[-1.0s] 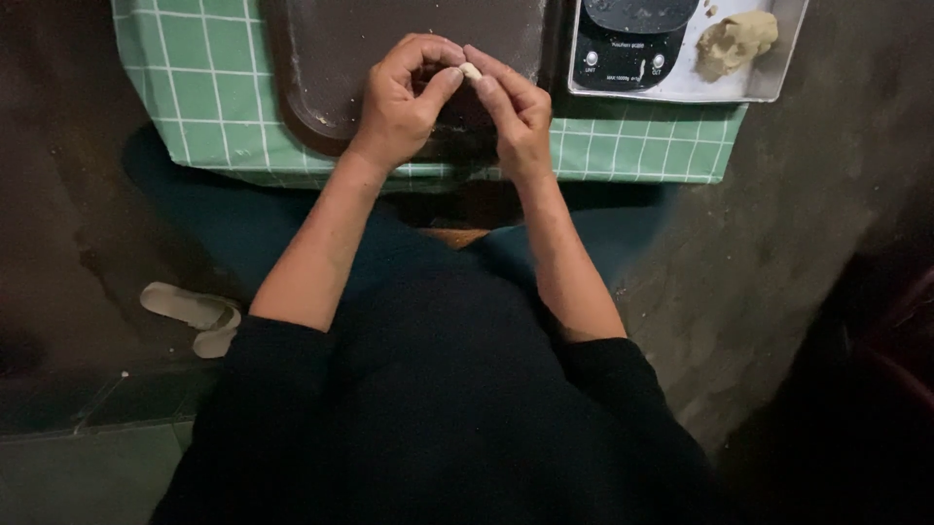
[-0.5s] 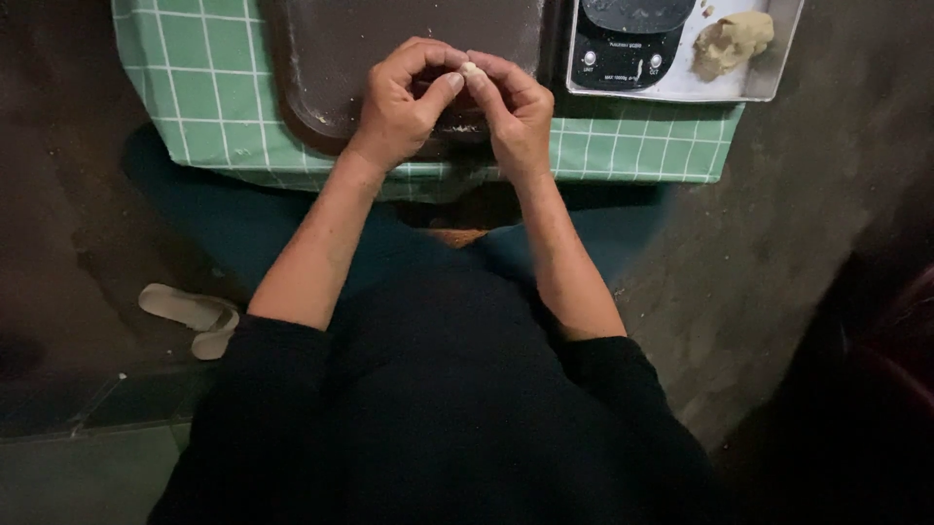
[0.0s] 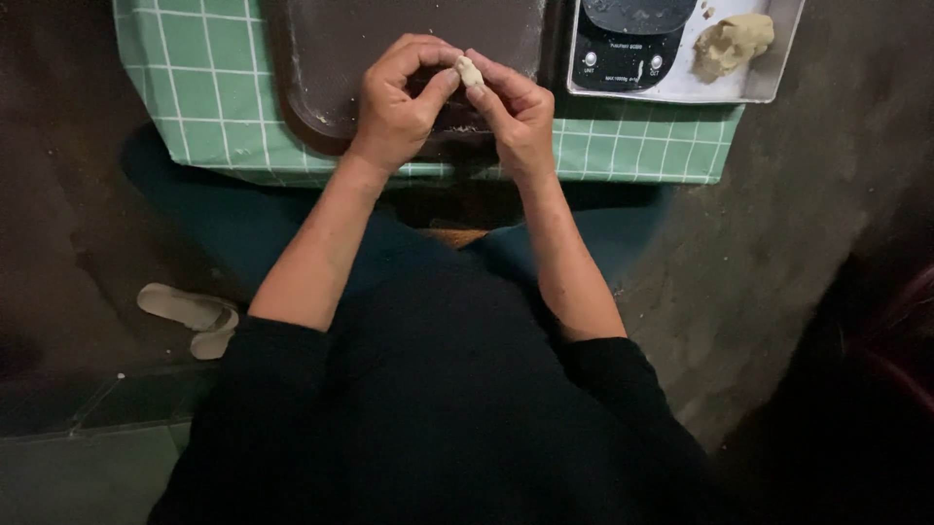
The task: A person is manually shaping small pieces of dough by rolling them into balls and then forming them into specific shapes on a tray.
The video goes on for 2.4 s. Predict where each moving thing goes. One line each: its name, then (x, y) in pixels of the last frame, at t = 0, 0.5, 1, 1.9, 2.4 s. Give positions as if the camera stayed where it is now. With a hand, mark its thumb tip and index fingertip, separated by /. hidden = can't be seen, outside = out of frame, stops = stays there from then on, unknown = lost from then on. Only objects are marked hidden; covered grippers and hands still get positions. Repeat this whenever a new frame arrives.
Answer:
small pale dough piece: (468, 71) (477, 81) (468, 73) (480, 96) (476, 96)
left hand: (454, 73)/(461, 62) (458, 87)/(475, 78) (466, 76)/(465, 69) (471, 90)/(477, 76) (485, 107)/(485, 79)
right hand: (472, 92)/(470, 58) (475, 88)/(472, 68) (477, 84)/(466, 52) (476, 110)/(486, 84) (484, 106)/(487, 88)

